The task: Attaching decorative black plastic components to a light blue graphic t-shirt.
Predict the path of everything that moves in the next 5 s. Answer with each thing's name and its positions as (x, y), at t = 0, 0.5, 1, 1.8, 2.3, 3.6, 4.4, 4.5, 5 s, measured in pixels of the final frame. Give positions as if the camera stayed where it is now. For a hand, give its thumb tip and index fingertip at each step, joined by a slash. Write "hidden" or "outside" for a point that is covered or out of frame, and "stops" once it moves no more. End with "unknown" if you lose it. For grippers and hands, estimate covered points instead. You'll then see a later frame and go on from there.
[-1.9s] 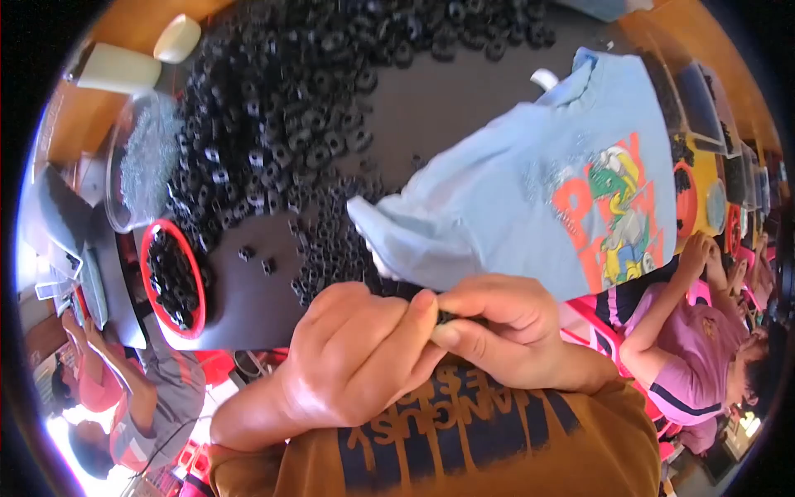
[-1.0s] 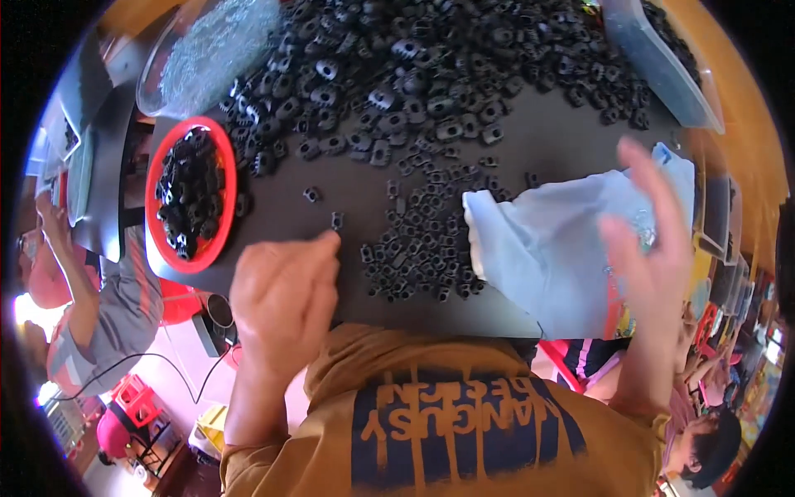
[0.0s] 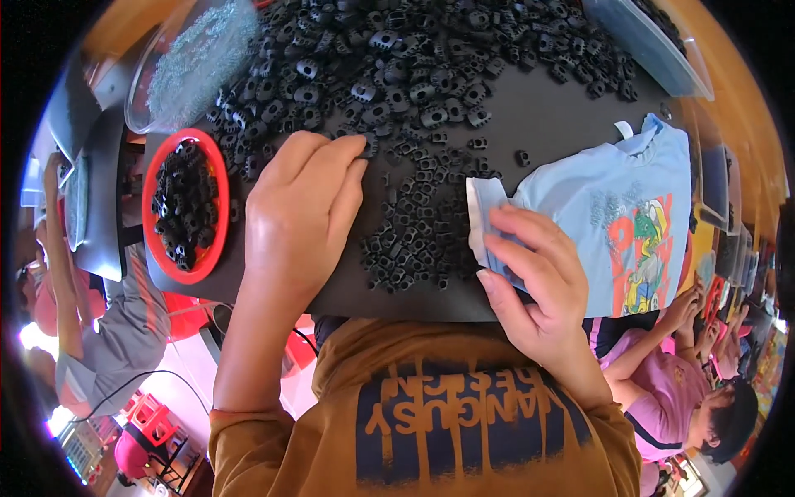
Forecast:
black plastic cord lock body: hidden hidden (455, 265) (556, 314) (556, 356) (575, 282) (562, 288) stops
small black plastic plunger: hidden hidden hidden hidden hidden hidden (513, 265) (512, 247) (511, 258)
small metal spring: hidden hidden hidden hidden hidden (580, 271) (555, 289) stops
left hand: (349, 171)/(355, 145) (366, 160)/(362, 135) (427, 269)/(455, 252) (563, 209)/(571, 199) (597, 261)/(608, 256) (569, 269)/(578, 254) (519, 284)/(558, 243) (512, 283)/(553, 237) (505, 274)/(522, 216)
right hand: (487, 275)/(495, 244) (498, 271)/(509, 243) (470, 295)/(488, 235) (547, 326)/(564, 304) (549, 357)/(565, 344) (573, 304)/(577, 270) (565, 304)/(556, 272) (566, 302)/(557, 271) (570, 298)/(560, 273)

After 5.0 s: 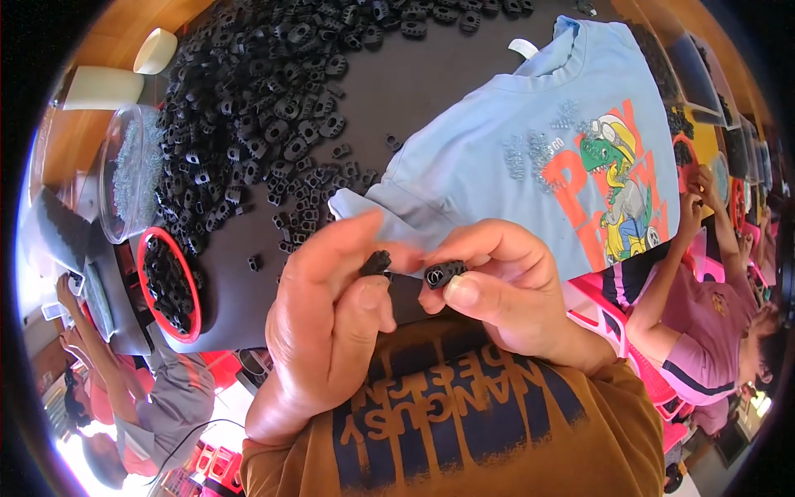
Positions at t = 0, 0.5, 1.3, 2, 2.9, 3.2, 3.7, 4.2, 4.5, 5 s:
black plastic cord lock body: (445, 273) (441, 283) (442, 278) (448, 257) (442, 284) (432, 290) (441, 264) (469, 7) hidden hidden
small black plastic plunger: (375, 263) (409, 296) (415, 275) (421, 252) hidden hidden hidden hidden hidden hidden
left hand: (364, 284)/(360, 220) (390, 302)/(397, 254) (400, 289)/(426, 236) (405, 264)/(406, 245) (410, 293)/(429, 259) (413, 292)/(420, 266) (430, 267)/(433, 239) (469, 33)/outside unknown
right hand: (457, 288)/(439, 262) (453, 300)/(433, 271) (441, 293)/(431, 275) (456, 277)/(438, 255) (445, 301)/(438, 279) (434, 308)/(423, 289) (440, 287)/(428, 265) (482, 258)/(458, 235) (465, 260)/(442, 241) (462, 267)/(443, 251)

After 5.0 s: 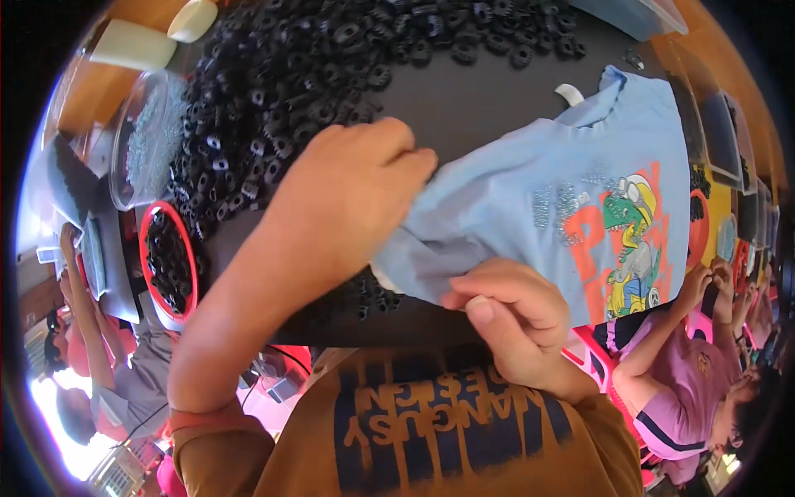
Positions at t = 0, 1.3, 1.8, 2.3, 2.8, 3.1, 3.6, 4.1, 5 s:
black plastic cord lock body: hidden (466, 285) (475, 297) (454, 332) (467, 362) (454, 368) (465, 358) (544, 272) (573, 305)
small metal spring: hidden hidden hidden hidden hidden hidden (542, 227) (535, 273) (540, 302)
left hand: (407, 192)/(416, 170) (445, 300)/(453, 279) (383, 167)/(388, 154) (519, 203)/(537, 187) (539, 232)/(566, 220) (542, 243)/(568, 237) (522, 229)/(539, 219) (523, 277)/(537, 258) (538, 279)/(518, 286)
right hand: (470, 306)/(455, 288) (472, 309)/(466, 265) (462, 318)/(471, 290) (448, 345)/(456, 320) (460, 370)/(479, 353) (451, 375)/(463, 358) (458, 371)/(476, 353) (542, 287)/(538, 245) (545, 316)/(553, 299)

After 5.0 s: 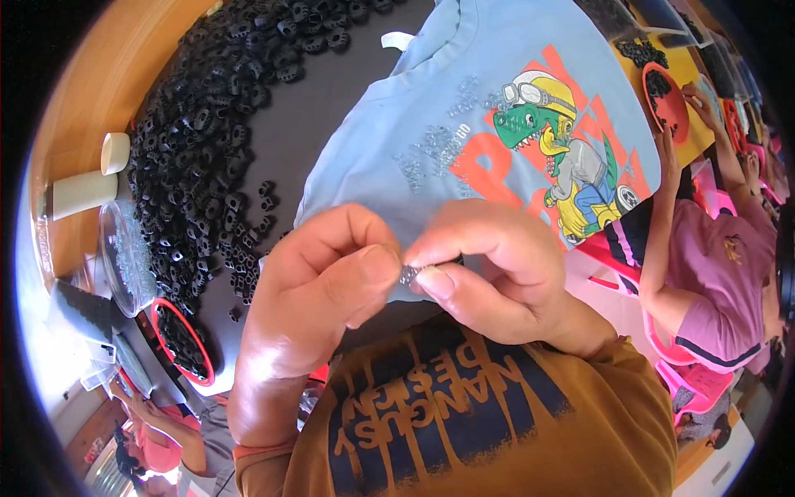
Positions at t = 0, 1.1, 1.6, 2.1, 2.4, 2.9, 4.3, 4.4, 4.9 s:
black plastic cord lock body: (455, 260) hidden hidden (542, 223) (549, 212) (559, 196) (524, 219) (533, 221) (538, 218)
small metal spring: (406, 273) (407, 268) (395, 261) (497, 210) (495, 184) (503, 176) (480, 220) (478, 218) (444, 202)
left hand: (381, 254)/(384, 265) (414, 297)/(399, 258) (387, 277)/(372, 258) (484, 224)/(475, 201) (482, 189)/(473, 180) (478, 185)/(472, 165) (468, 223)/(466, 208) (463, 223)/(456, 212) (430, 192)/(433, 203)
right hand: (425, 285)/(415, 266) (433, 266)/(408, 245) (442, 274)/(417, 249) (527, 229)/(526, 215) (516, 214)/(540, 210) (545, 201)/(545, 185) (497, 233)/(478, 197) (502, 231)/(488, 192) (501, 223)/(504, 204)

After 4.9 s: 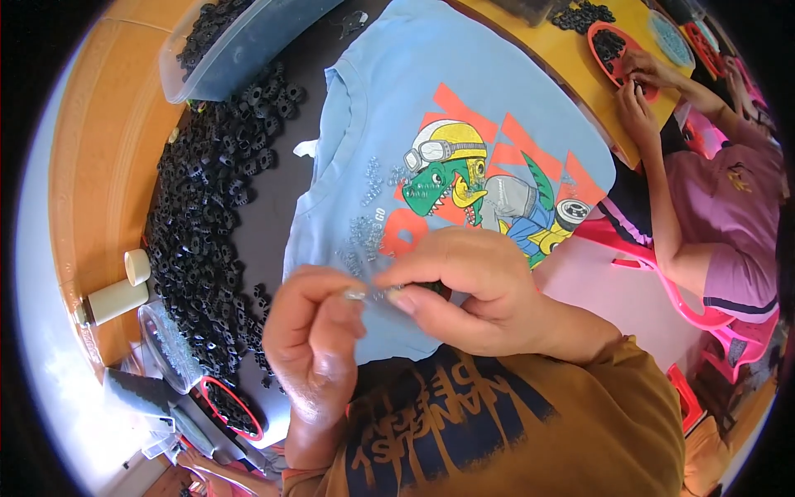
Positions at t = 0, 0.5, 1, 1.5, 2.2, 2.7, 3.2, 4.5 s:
black plastic cord lock body: (432, 290) (406, 269) (402, 316) (412, 324) (402, 353) (361, 343) (346, 332) (339, 337)
small metal spring: (355, 296) (347, 302) (380, 321) (406, 327) (399, 355) (361, 347) (343, 333) hidden
small black plastic plunger: hidden hidden hidden hidden (247, 315) (260, 301) (297, 340) (307, 345)
left hand: (338, 295)/(350, 296) (341, 313)/(336, 305) (370, 328)/(363, 330) (387, 339)/(370, 340) (322, 362)/(313, 350) (267, 306)/(259, 295) (306, 344)/(301, 322) (311, 346)/(307, 333)
right hand: (401, 302)/(391, 291) (392, 282)/(397, 255) (409, 312)/(388, 295) (410, 329)/(401, 314) (389, 366)/(370, 349) (363, 354)/(334, 338) (354, 348)/(324, 322) (351, 352)/(335, 334)

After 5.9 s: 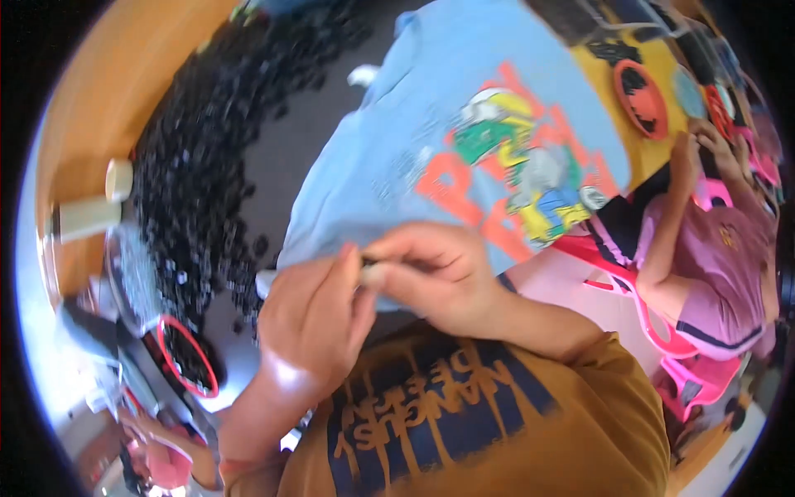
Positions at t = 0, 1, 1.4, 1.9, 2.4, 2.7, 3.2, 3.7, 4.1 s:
black plastic cord lock body: (369, 261) (366, 277) (302, 155) hidden hidden hidden hidden hidden hidden
black plastic cord lock body: hidden hidden hidden hidden (220, 234) (220, 234) (212, 239) (339, 365) (353, 338)
left hand: (357, 283)/(350, 248) (370, 279)/(349, 241) (301, 180)/(303, 126) (373, 369)/(381, 340) (367, 385)/(362, 370) (370, 372)/(363, 364) (369, 375)/(362, 363) (354, 365)/(320, 353) (319, 349)/(305, 343)
right hand: (371, 278)/(363, 267) (387, 269)/(358, 263) (380, 282)/(359, 283) (389, 277)/(363, 278) (355, 295)/(343, 281) (237, 253)/(230, 233) (219, 239)/(219, 227) (351, 363)/(326, 349) (371, 351)/(344, 327)

